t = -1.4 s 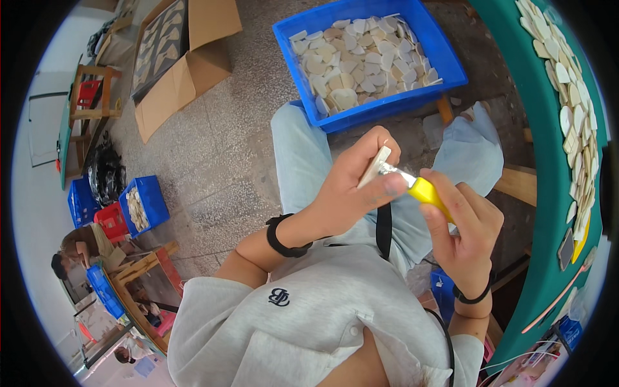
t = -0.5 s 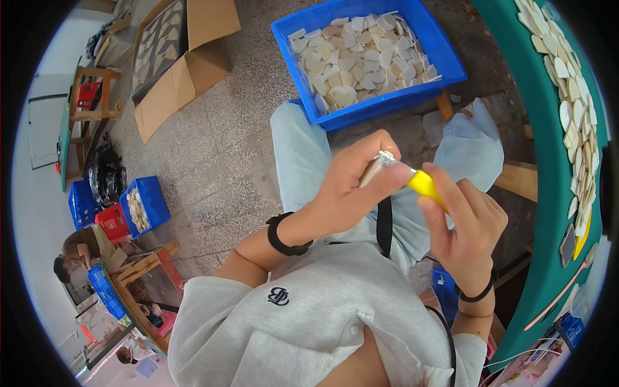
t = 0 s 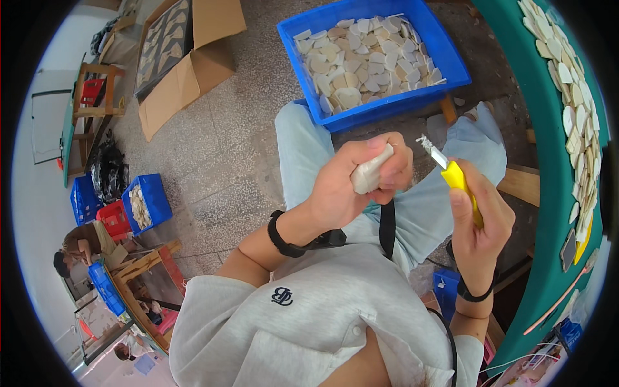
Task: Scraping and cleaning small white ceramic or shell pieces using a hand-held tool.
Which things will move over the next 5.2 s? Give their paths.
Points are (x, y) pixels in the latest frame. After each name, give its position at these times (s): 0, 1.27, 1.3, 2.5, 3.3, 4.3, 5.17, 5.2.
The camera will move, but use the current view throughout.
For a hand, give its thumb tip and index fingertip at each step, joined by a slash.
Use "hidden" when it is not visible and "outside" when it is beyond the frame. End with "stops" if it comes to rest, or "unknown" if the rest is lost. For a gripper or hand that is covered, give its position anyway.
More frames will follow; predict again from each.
yellow utility knife: (454, 177) (428, 188) (427, 185) (479, 165) (482, 160) (483, 149) (464, 168) (461, 168)
white half-oval piece: (370, 171) (378, 176) (378, 174) (452, 156) hidden hidden hidden hidden
cream half-oval piece: hidden hidden hidden hidden hidden (417, 90) (369, 158) (366, 158)
left hand: (374, 134)/(383, 176) (415, 182)/(391, 178) (415, 180)/(391, 178) (463, 169)/(455, 112) (340, 67)/(344, 58) (420, 90)/(405, 88) (375, 141)/(385, 157) (373, 140)/(379, 160)
right hand: (451, 187)/(459, 162) (423, 204)/(437, 171) (424, 203)/(438, 170) (462, 160)/(466, 144) (485, 159)/(487, 145) (467, 144)/(472, 134) (442, 172)/(431, 159) (438, 173)/(429, 160)

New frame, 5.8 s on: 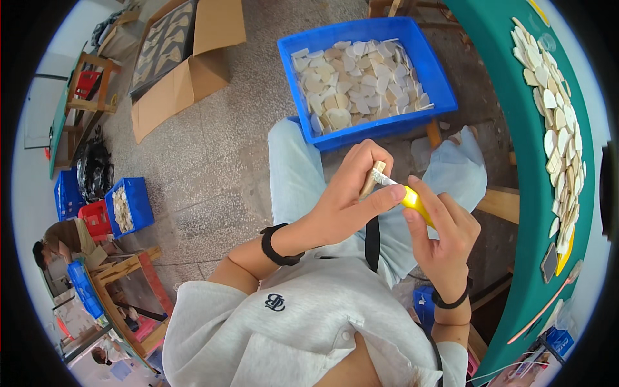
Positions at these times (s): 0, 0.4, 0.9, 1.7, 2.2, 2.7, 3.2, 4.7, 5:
yellow utility knife: (410, 198) (410, 201) (412, 190) (404, 204) (403, 202) (413, 190) (405, 204) (431, 190) (410, 207)
cream half-oval piece: (371, 180) (370, 186) (369, 182) (371, 176) (370, 176) (368, 183) (372, 174) (363, 191) (369, 188)
left hand: (398, 193)/(385, 179) (398, 192)/(382, 185) (397, 184)/(380, 183) (388, 198)/(383, 173) (390, 183)/(379, 179) (391, 184)/(379, 182) (372, 165)/(378, 184) (368, 164)/(376, 194) (396, 198)/(384, 189)
right hand: (404, 211)/(416, 179) (406, 212)/(416, 183) (409, 200)/(421, 175) (398, 218)/(411, 187) (400, 214)/(413, 186) (405, 208)/(418, 182) (400, 216)/(411, 188) (427, 199)/(435, 176) (402, 219)/(414, 191)

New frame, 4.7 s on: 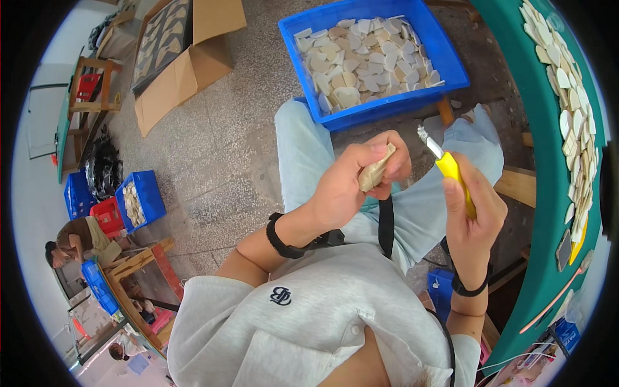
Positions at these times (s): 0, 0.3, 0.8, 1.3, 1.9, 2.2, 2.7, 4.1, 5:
yellow utility knife: (449, 168) (426, 187) (421, 190) (420, 187) (424, 185) (423, 186) (421, 186) (424, 190) (460, 167)
cream half-oval piece: (375, 169) (382, 166) (381, 168) (375, 173) (376, 167) (377, 169) (375, 170) (386, 163) (377, 167)
left hand: (379, 139)/(390, 173) (412, 176)/(398, 167) (411, 176)/(389, 171) (411, 176)/(391, 176) (414, 175)/(389, 166) (413, 178)/(391, 167) (411, 175)/(387, 172) (413, 177)/(396, 165) (376, 136)/(386, 174)
right hand: (445, 178)/(452, 152) (418, 200)/(431, 169) (415, 203)/(430, 173) (416, 202)/(430, 171) (418, 198)/(430, 169) unknown

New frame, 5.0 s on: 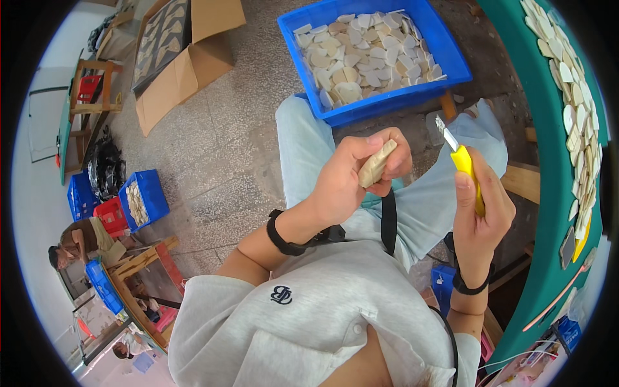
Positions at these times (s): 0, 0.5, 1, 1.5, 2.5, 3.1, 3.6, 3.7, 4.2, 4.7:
yellow utility knife: (462, 163) (422, 186) (427, 182) (452, 167) (424, 179) (469, 160) (468, 177) (491, 172) (559, 166) (484, 176)
cream half-oval piece: (376, 164) (385, 157) (384, 164) (376, 163) (380, 165) (380, 163) (459, 168) (469, 169) hidden hidden
left hand: (375, 132)/(386, 170) (409, 153)/(399, 165) (417, 169)/(393, 168) (375, 120)/(386, 166) (414, 165)/(393, 170) (388, 134)/(387, 164) (467, 156)/(464, 141) (486, 167)/(480, 135) (421, 100)/(428, 96) (350, 61)/(348, 53)
right hand: (457, 172)/(467, 149) (418, 201)/(431, 169) (423, 197)/(436, 169) (450, 177)/(460, 154) (421, 194)/(434, 166) (467, 172)/(472, 152) (460, 176)/(474, 148) (480, 177)/(486, 153) (552, 160)/(555, 151) (483, 166)/(490, 155)

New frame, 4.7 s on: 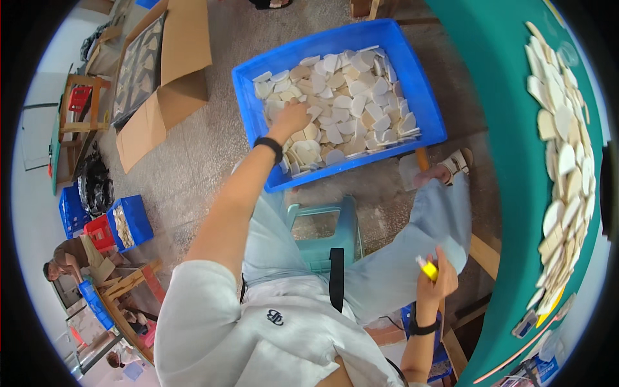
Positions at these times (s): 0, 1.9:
yellow utility knife: (428, 269) (375, 320)
left hand: (308, 116)/(308, 105) (279, 299)/(301, 303)
right hand: (432, 256)/(440, 248) (350, 322)/(353, 302)

